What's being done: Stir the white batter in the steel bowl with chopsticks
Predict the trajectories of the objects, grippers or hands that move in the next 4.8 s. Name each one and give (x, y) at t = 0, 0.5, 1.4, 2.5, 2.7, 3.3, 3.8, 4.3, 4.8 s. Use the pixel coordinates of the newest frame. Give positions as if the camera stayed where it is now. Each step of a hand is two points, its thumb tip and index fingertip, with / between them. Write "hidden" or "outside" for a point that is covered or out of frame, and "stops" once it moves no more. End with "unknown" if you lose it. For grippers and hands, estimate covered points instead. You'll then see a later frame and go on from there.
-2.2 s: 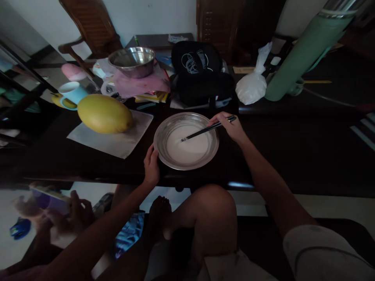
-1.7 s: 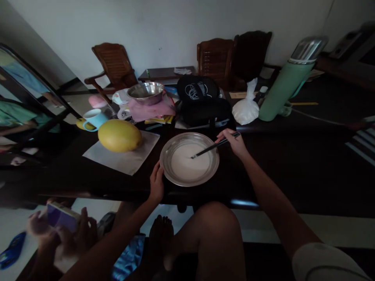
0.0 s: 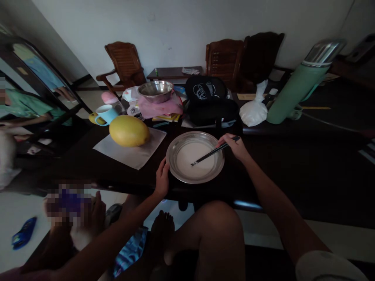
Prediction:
pair of black chopsticks: (215, 151) (212, 148) (220, 146) (216, 146) (219, 150) (217, 145) (222, 147) (217, 150) (212, 150)

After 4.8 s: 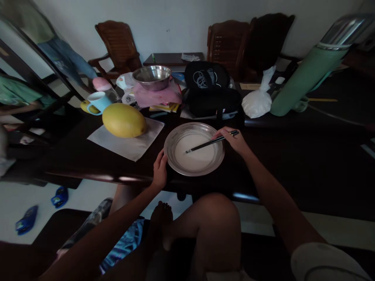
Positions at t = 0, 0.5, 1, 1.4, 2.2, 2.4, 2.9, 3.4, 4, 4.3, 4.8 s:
pair of black chopsticks: (212, 142) (217, 138) (223, 139) (222, 140) (221, 139) (212, 143) (217, 137) (221, 141) (214, 140) (214, 144) (212, 140)
right hand: (221, 129)/(216, 136) (225, 127)/(220, 133) (231, 122)/(224, 130) (229, 124)/(223, 132) (229, 123)/(223, 132) (221, 129)/(216, 135) (225, 126)/(220, 132) (229, 123)/(222, 132) (223, 129)/(217, 134) stops

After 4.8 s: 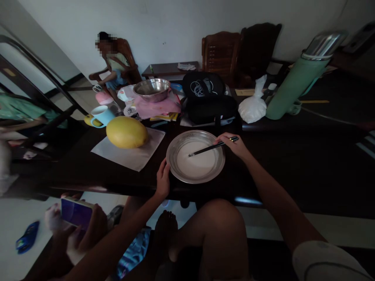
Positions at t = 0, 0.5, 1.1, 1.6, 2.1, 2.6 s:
pair of black chopsticks: (213, 147) (220, 145) (214, 151) stops
right hand: (221, 137)/(217, 141) (227, 131)/(222, 137) (222, 136)/(217, 142) (220, 138)/(216, 143) (217, 142)/(214, 147) (219, 141)/(215, 149)

